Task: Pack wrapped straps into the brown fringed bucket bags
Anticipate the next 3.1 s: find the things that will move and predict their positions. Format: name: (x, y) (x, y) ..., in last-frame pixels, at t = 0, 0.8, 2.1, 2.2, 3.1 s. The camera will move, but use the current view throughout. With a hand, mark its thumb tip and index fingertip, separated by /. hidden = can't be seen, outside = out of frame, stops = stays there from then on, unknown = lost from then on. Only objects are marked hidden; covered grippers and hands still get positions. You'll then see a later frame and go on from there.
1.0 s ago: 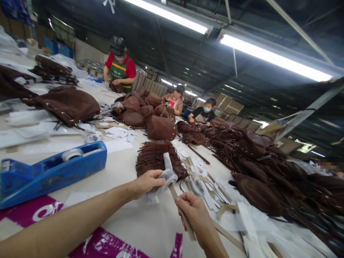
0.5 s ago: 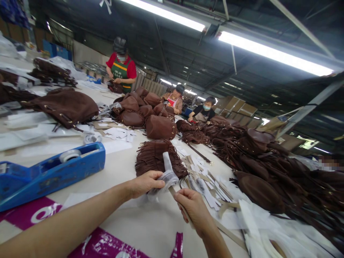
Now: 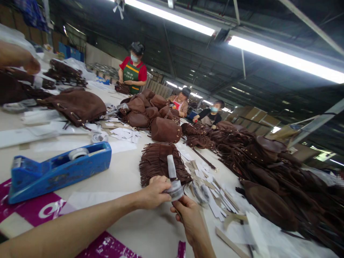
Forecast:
tissue-wrapped strap: (175, 191) (175, 193) (178, 210) stops
white and tan cardboard strip: (176, 196) (174, 207) (177, 212) stops
left hand: (170, 199)/(170, 199) (172, 200)/(167, 199) (170, 215)/(184, 206) (170, 216)/(184, 206) (173, 213)/(176, 209)
right hand: (171, 199)/(173, 200) (179, 205)/(180, 202) (176, 217)/(178, 222) (175, 216)/(179, 211) (179, 215)/(177, 213)

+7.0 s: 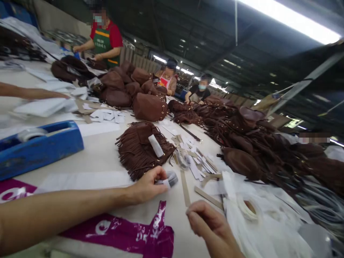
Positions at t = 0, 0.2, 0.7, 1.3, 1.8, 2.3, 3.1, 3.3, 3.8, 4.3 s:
tissue-wrapped strap: (170, 180) (170, 179) (169, 178) (169, 179) (169, 179) (170, 182) (171, 189) stops
white and tan cardboard strip: (166, 183) (167, 184) (167, 183) (167, 183) (166, 183) (167, 184) (167, 193) (166, 194) (167, 195) (165, 198)
left hand: (168, 189)/(166, 181) (166, 189)/(165, 180) (166, 189)/(165, 179) (166, 189)/(164, 179) (167, 184)/(165, 178) (167, 186)/(167, 182) (166, 200)/(167, 188) (167, 204)/(169, 190) (168, 201)/(169, 192) (165, 188)/(165, 190)
right hand: (182, 211)/(182, 219) (165, 195)/(163, 200) (168, 196)/(167, 198) (169, 188)/(173, 202) (169, 193)/(173, 192) (171, 189)/(174, 193) (173, 196)/(170, 207) (174, 200)/(168, 206) (175, 198)/(168, 212) (172, 195)/(167, 208)

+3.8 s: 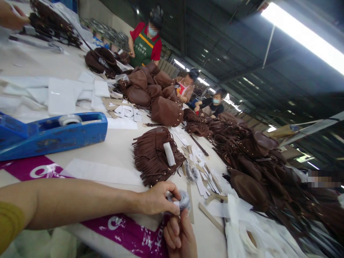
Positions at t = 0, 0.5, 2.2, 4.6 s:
brown fringed bucket bag: (157, 154) (157, 154) (157, 154) (158, 142)
tissue-wrapped strap: (181, 201) (179, 202) (174, 187) (77, 90)
white and tan cardboard strip: (176, 206) (173, 207) (171, 192) hidden
left hand: (179, 213)/(179, 203) (174, 197)/(174, 200) (166, 201)/(168, 199) (133, 142)/(138, 137)
right hand: (185, 210)/(175, 222) (183, 207)/(174, 218) (168, 207)/(165, 201) (190, 173)/(186, 162)

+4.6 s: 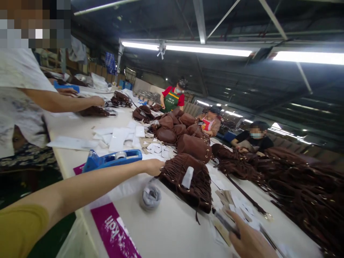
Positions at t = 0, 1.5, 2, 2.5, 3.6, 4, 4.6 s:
brown fringed bucket bag: (187, 181) (132, 117) stops
brown fringed bucket bag: (193, 148) (193, 148) (199, 149) (191, 181) (200, 197) (205, 202) (199, 198)
tissue-wrapped strap: hidden hidden hidden (220, 172) (194, 172) (191, 213) (207, 226)

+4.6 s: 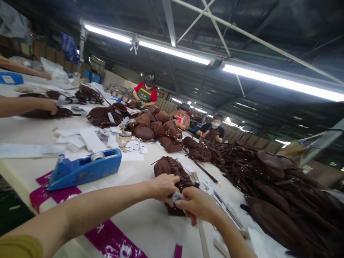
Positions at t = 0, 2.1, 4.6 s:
brown fringed bucket bag: (174, 181) (171, 164) (171, 164)
tissue-wrapped strap: (179, 199) (197, 248) outside
left hand: (174, 202)/(176, 198) (178, 205)/(177, 210) (187, 233)/(200, 225)
right hand: (178, 205)/(183, 209) (193, 251)/(201, 237) outside

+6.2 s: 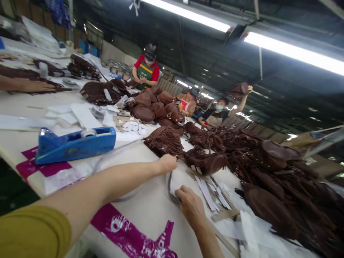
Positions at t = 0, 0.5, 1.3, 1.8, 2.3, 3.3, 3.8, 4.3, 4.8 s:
tissue-wrapped strap: (171, 191) (171, 195) (179, 197) (176, 194) (177, 201) (184, 210) (180, 208) (183, 220) (186, 220)
left hand: (172, 164)/(172, 168) (173, 186)/(166, 192) (177, 199)/(178, 192) (173, 195)/(176, 191) (176, 197)/(180, 186) (183, 204)/(180, 207) (181, 202)/(175, 201) (177, 216)/(184, 221) (180, 221)/(185, 222)
right hand: (184, 198)/(176, 200) (185, 198)/(176, 198) (184, 198)/(185, 198) (181, 197)/(181, 195) (187, 209)/(180, 206) (194, 213)/(186, 205) (180, 213)/(179, 207) (192, 227)/(191, 241) (190, 230)/(187, 211)

